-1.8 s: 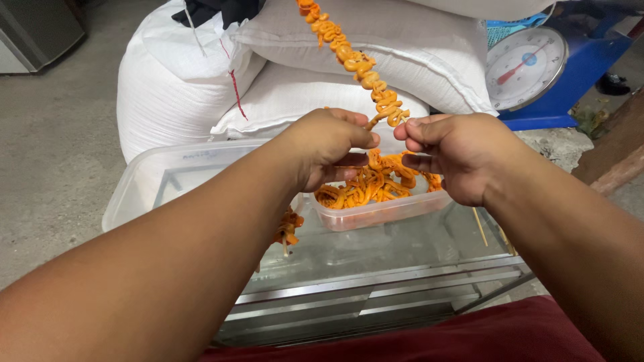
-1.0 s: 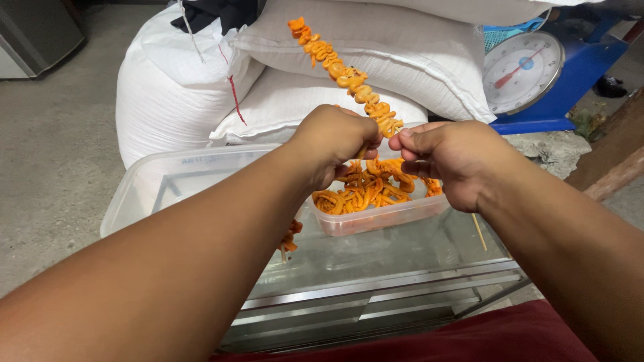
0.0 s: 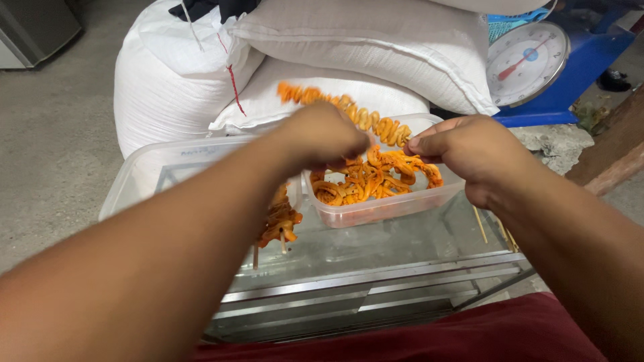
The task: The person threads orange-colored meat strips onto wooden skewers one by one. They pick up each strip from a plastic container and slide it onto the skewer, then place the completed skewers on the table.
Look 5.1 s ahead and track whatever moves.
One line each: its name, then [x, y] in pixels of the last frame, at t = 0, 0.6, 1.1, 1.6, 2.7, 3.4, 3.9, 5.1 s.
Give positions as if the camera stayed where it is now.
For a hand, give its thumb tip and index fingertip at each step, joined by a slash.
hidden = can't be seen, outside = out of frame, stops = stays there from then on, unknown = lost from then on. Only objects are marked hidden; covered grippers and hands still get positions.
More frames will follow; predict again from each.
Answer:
wooden skewer full of orange meat: [347, 108] [312, 145] [309, 165] [261, 171] [246, 214] [247, 215] [247, 257] hidden
left hand: [367, 144]/[346, 159] [302, 123]/[283, 150] [307, 150]/[307, 162] [268, 156]/[271, 164] [249, 192]/[254, 195] [249, 180]/[232, 182] [335, 163]/[337, 137] [370, 187]/[373, 144]
right hand: [415, 145]/[414, 147] [389, 149]/[391, 155] [343, 174]/[349, 174] [359, 149]/[362, 152] [387, 133]/[385, 138] [387, 166]/[384, 156] [418, 159]/[414, 156] [484, 147]/[489, 150]

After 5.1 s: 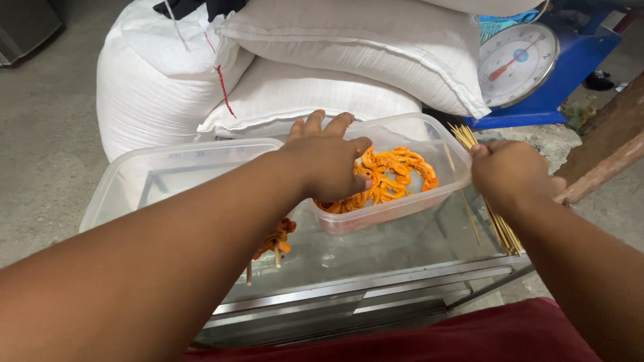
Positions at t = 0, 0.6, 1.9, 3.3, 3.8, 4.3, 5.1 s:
thin wooden skewer: hidden hidden hidden [537, 215] [461, 126] [440, 146] [426, 151]
left hand: [366, 187]/[369, 144] [369, 196]/[372, 161] [366, 195]/[371, 161] [368, 195]/[373, 160] [362, 189]/[364, 153] [340, 176]/[344, 147] [327, 207]/[350, 201]
right hand: [478, 147]/[483, 150] [470, 168]/[481, 172] [500, 205]/[509, 211] [522, 200]/[541, 198] [467, 151]/[476, 161] [449, 167]/[442, 171] [441, 163]/[436, 170]

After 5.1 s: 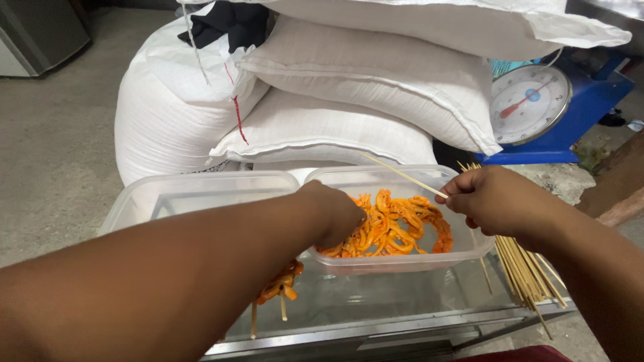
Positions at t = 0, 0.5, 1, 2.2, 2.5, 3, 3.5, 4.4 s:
thin wooden skewer: [428, 187] [428, 187] [424, 186] [400, 180] [405, 157] [412, 156] [407, 150] [445, 160]
long orange meat strip: [352, 229] [347, 223] [370, 237] [391, 201] [397, 211] [387, 186] [378, 179] [372, 176]
left hand: [327, 238]/[350, 233] [333, 209]/[339, 206] [348, 252]/[348, 253] [376, 170]/[383, 179] [405, 183]/[394, 182] [380, 185]/[375, 156] [380, 192]/[357, 148] [326, 163]/[349, 157]
right hand: [442, 200]/[437, 207] [446, 200]/[443, 207] [441, 200]/[442, 207] [398, 209]/[393, 206] [396, 204]/[396, 199] [403, 196]/[398, 192] [397, 190]/[399, 194] [433, 199]/[437, 201]

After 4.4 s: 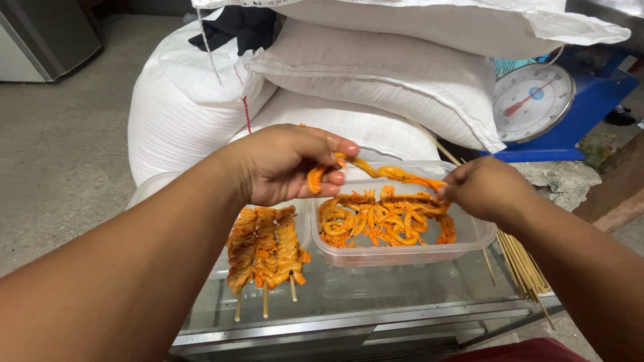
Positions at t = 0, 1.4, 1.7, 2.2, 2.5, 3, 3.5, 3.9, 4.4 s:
thin wooden skewer: [451, 157] [407, 155] [407, 154] [407, 157] [407, 158] [405, 169] [403, 165] [401, 163] [420, 142]
long orange meat strip: [378, 172] [328, 182] [331, 177] [343, 143] [349, 145] [348, 157] [348, 153] [350, 165] [341, 162]
left hand: [334, 158]/[356, 152] [352, 151]/[348, 144] [343, 145]/[344, 138] [341, 149]/[345, 139] [349, 151]/[352, 145] [342, 158]/[341, 152] [345, 156]/[341, 154] [347, 159]/[345, 134] [349, 145]/[350, 141]
right hand: [439, 195]/[443, 197] [432, 168]/[429, 161] [436, 167]/[429, 160] [440, 166]/[433, 158] [433, 166]/[426, 159] [431, 174]/[432, 175] [430, 172]/[428, 172] [425, 172]/[421, 172] [445, 157]/[437, 155]

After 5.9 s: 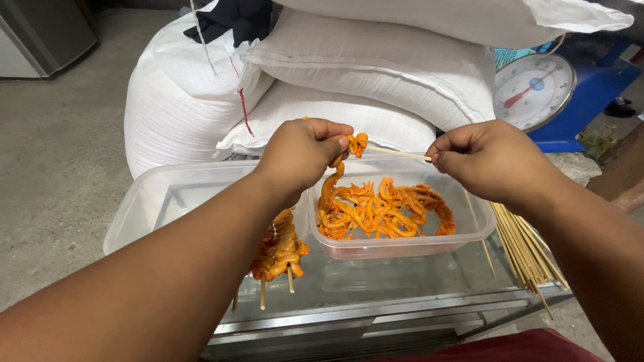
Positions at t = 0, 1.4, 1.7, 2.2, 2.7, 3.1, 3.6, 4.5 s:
thin wooden skewer: [409, 155] [407, 138] [411, 134] [412, 134] [418, 131] [411, 143] stops
long orange meat strip: [342, 159] [350, 141] [358, 139] [356, 134] [343, 130] [333, 135] [335, 133] [344, 142]
left hand: [347, 140]/[352, 135] [353, 144]/[360, 136] [343, 142]/[351, 135] [364, 144]/[368, 141] [340, 130]/[344, 124] [324, 124]/[327, 119] [327, 122]/[328, 118] [341, 130]/[342, 122]
right hand: [436, 161]/[432, 161] [431, 152]/[423, 150] [437, 149]/[429, 147] [438, 147]/[430, 145] [445, 144]/[437, 142] [440, 153]/[434, 153] [438, 150]/[433, 150] [435, 150]/[432, 150]

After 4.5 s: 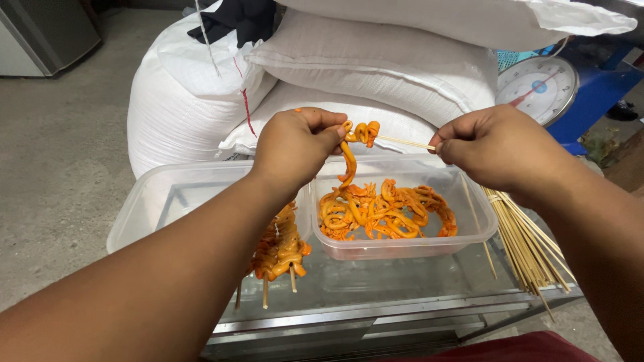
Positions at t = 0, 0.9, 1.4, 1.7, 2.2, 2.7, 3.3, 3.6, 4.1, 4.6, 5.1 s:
thin wooden skewer: [411, 144] [415, 127] [413, 134] [419, 129] [417, 123] [417, 137] [413, 127] [409, 123] [416, 120] [419, 131] [418, 137]
long orange meat strip: [347, 143] [361, 127] [361, 126] [364, 128] [360, 113] [350, 123] [353, 116] [359, 110] [366, 105] [354, 118] [366, 128]
left hand: [343, 130]/[345, 123] [356, 152]/[349, 128] [367, 144]/[351, 126] [361, 138]/[350, 129] [359, 132]/[345, 125] [344, 114]/[346, 123] [343, 101]/[350, 111] [355, 93]/[361, 96] [365, 121]/[363, 108] [335, 119]/[341, 109] [356, 118]/[361, 118]
right hand: [438, 152]/[434, 152] [441, 142]/[432, 142] [430, 152]/[426, 142] [438, 146]/[436, 142] [437, 139]/[439, 135] [440, 147]/[437, 145] [439, 141]/[433, 138] [432, 141]/[426, 135] [435, 136]/[428, 133] [444, 144]/[442, 140] [441, 148]/[440, 143]

